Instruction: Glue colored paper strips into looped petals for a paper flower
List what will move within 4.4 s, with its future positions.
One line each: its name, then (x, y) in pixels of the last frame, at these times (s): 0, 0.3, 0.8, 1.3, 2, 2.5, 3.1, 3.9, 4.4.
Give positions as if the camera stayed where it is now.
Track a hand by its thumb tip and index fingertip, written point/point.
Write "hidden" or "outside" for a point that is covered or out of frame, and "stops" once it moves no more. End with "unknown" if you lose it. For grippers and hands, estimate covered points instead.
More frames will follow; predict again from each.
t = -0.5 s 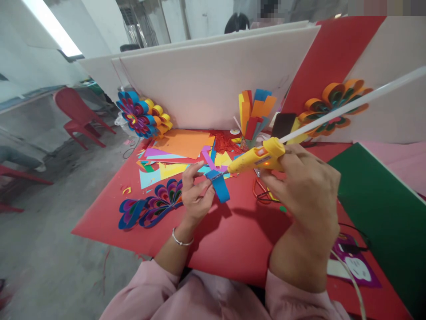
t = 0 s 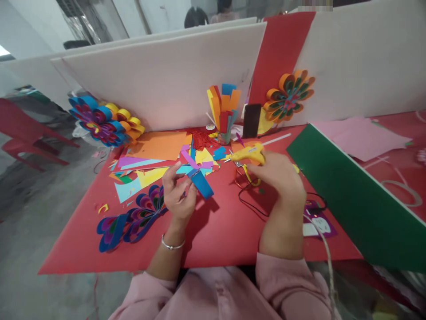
yellow hot glue gun: (249, 156) (254, 169) (244, 172) stops
blue looped paper petal: (200, 182) (201, 183) (206, 187) (209, 184) (216, 186) (215, 187) (217, 187) (215, 189) (217, 191)
left hand: (194, 182)/(195, 181) (194, 182)/(196, 181) (201, 183)/(203, 184) (205, 183)/(207, 183) (211, 185)/(214, 186) stops
right hand: (250, 163)/(259, 162) (253, 175)/(261, 176) (243, 173)/(247, 165) (210, 190)/(214, 172) (211, 186)/(212, 180) (212, 186)/(212, 180) (213, 186)/(212, 179) (219, 184)/(217, 183) (219, 184)/(217, 183)

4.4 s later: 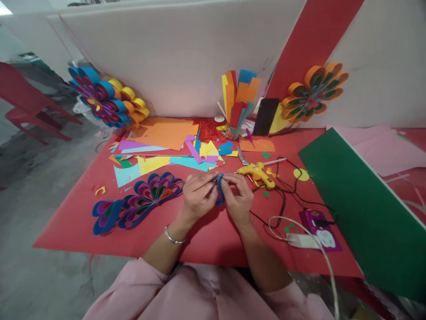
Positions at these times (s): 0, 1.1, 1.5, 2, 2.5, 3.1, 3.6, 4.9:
blue looped paper petal: (220, 188) (219, 187) (219, 188) (220, 187) (219, 186) (219, 187) (220, 189) (212, 181)
left hand: (216, 184)/(219, 186) (216, 184)/(218, 186) (216, 185)/(218, 186) (217, 185)/(220, 186) (218, 186)/(220, 186) (217, 185)/(220, 186) (217, 185)/(221, 185) (206, 176)/(209, 177)
right hand: (223, 181)/(221, 180) (219, 182)/(222, 178) (219, 183)/(221, 179) (220, 182)/(222, 179) (220, 182)/(222, 179) (219, 182)/(221, 178) (220, 182)/(221, 178) (171, 249)/(168, 240)

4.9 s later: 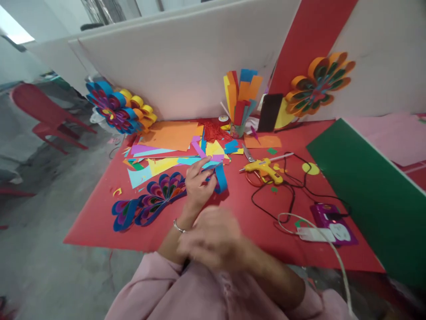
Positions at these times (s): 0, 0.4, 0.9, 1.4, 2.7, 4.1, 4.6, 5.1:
left hand: (213, 174)/(216, 175) (213, 175)/(215, 173) (222, 180)/(222, 177) (217, 175)/(219, 169) stops
right hand: (185, 240)/(182, 232) (211, 176)/(216, 163) (221, 174)/(223, 167) (222, 176)/(227, 172) (223, 177)/(222, 172) (227, 175)/(224, 172) stops

